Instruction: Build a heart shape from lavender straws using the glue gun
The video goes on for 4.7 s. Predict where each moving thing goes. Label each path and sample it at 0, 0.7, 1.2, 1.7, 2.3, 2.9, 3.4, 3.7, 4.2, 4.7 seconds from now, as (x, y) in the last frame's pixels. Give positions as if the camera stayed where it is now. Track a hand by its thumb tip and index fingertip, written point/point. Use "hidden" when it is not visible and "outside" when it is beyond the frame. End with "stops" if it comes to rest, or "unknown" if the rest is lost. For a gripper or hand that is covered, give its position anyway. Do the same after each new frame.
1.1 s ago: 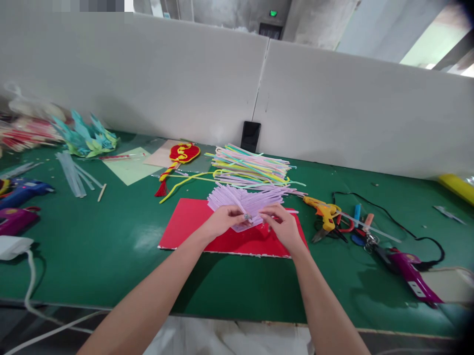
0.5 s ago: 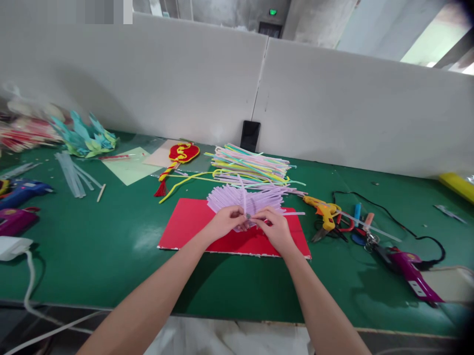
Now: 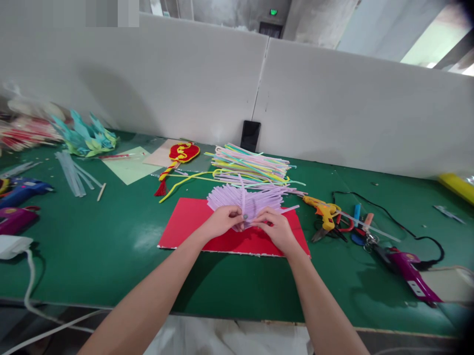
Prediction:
bent lavender straw: (247, 224) (252, 218) (254, 218) (262, 218) stops
left hand: (252, 218)/(242, 222) (253, 215)/(246, 219) (249, 212)/(247, 211) (245, 207)/(242, 209) (229, 193)/(230, 200) (224, 186)/(224, 194) (233, 196)/(236, 193) (244, 208)/(246, 202) (247, 210)/(247, 208) (246, 207)/(245, 212)
right hand: (253, 222)/(251, 224) (255, 212)/(254, 217) (253, 215)/(255, 222) (260, 214)/(259, 221) stops

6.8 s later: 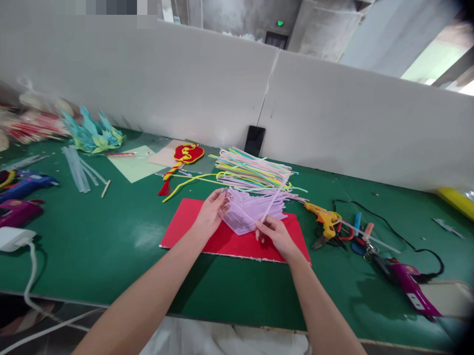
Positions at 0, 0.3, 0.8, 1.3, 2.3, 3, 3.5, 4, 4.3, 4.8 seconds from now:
bent lavender straw: (260, 225) (259, 225) (263, 221) (269, 215) (258, 219) (253, 219) (256, 217) (256, 225) (256, 229) (257, 230)
left hand: (228, 191)/(225, 192) (229, 191)/(228, 191) (240, 198)/(244, 202) (233, 193)/(239, 190) (253, 219)/(251, 219) (251, 210)/(245, 216) (254, 215)/(250, 215) (256, 221)/(252, 217) stops
right hand: (256, 223)/(257, 230) (256, 223)/(257, 231) (259, 218)/(259, 225) (267, 212)/(264, 218) (261, 214)/(260, 221) (258, 217)/(258, 222) (261, 215)/(259, 221) (256, 222)/(254, 228) (255, 226)/(255, 233) (255, 227)/(256, 234)

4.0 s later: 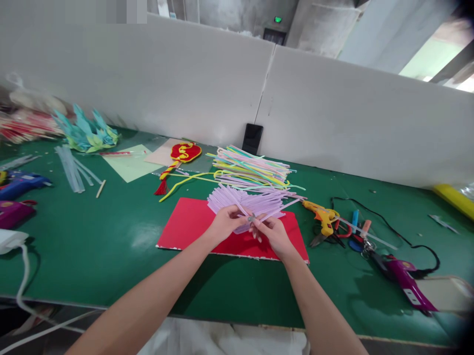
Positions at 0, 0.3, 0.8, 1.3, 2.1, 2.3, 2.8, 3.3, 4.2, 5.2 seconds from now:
bent lavender straw: (254, 224) (254, 228) (254, 228) (254, 227) (250, 232) (246, 237) (238, 236) (238, 238) (241, 242) (241, 242)
left hand: (253, 220)/(250, 216) (251, 219)/(247, 217) (252, 219)/(248, 216) (250, 212)/(243, 216) (220, 197)/(218, 197) (214, 210)/(212, 205) (233, 237)/(230, 213) (236, 242)/(238, 224) (236, 244)/(240, 229) (218, 227)/(218, 228)
right hand: (254, 220)/(252, 227) (252, 225)/(253, 231) (252, 226)/(254, 233) (252, 225)/(253, 233) (262, 217)/(262, 221) (259, 223)/(260, 227) (247, 225)/(249, 232) (259, 225)/(262, 236) (261, 226)/(264, 236) (247, 238)/(245, 238)

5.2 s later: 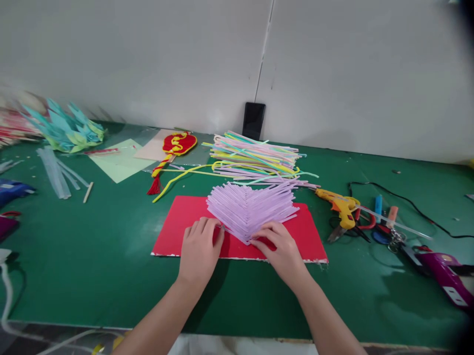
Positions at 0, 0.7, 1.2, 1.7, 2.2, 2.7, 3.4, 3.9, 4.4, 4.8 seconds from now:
left hand: (219, 228)/(220, 229) (216, 227)/(216, 224) (222, 228)/(216, 217) (221, 228)/(217, 217) (219, 228)/(217, 217) (218, 228)/(217, 218) (241, 246)/(245, 242) (243, 250)/(245, 252) (244, 251)/(245, 253) (239, 249)/(242, 254)
right hand: (254, 239)/(251, 239) (251, 241)/(248, 239) (250, 241)/(246, 235) (249, 243)/(248, 240) (249, 242)/(247, 243) (250, 242)/(249, 245) (251, 245)/(249, 248) stops

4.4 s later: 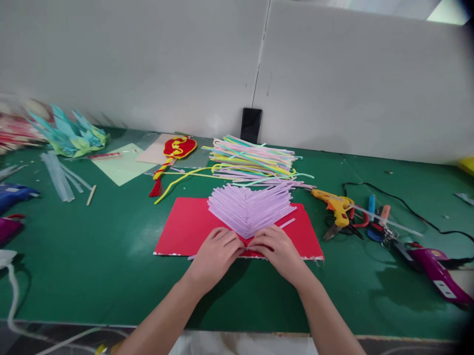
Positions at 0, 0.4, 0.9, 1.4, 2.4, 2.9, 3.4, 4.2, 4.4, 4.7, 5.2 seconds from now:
bent lavender straw: (246, 248) (244, 246) (245, 240) (249, 235) (253, 228) (253, 234) (248, 251) (245, 239) stops
left hand: (243, 249)/(244, 251) (239, 248)/(242, 252) (237, 242)/(242, 244) (241, 234)/(245, 237) (246, 227)/(245, 229) (252, 236)/(250, 237) (247, 255)/(244, 260) (245, 236)/(247, 216) (244, 236)/(248, 216) (248, 242)/(250, 216) (241, 236)/(251, 218)
right hand: (251, 246)/(248, 248) (249, 245)/(247, 247) (249, 239)/(247, 239) (258, 232)/(254, 237) (261, 229)/(259, 226) (260, 234)/(254, 236) (252, 253)/(248, 257) (249, 238)/(247, 241) (253, 237)/(250, 239) (261, 232)/(257, 235) (261, 232)/(258, 235)

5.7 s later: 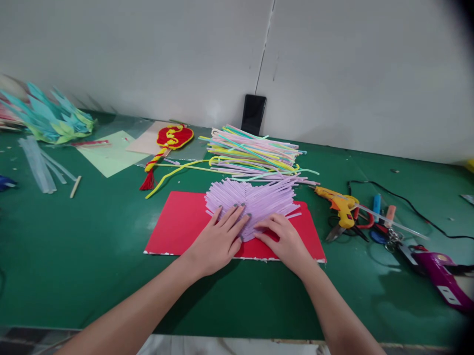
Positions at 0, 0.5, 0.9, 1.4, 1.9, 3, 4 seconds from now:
left hand: (240, 237)/(252, 218) (240, 234)/(247, 215) (235, 236)/(243, 215) (237, 236)/(240, 214) (237, 237)/(240, 215) (241, 236)/(247, 215) (243, 236)/(251, 218)

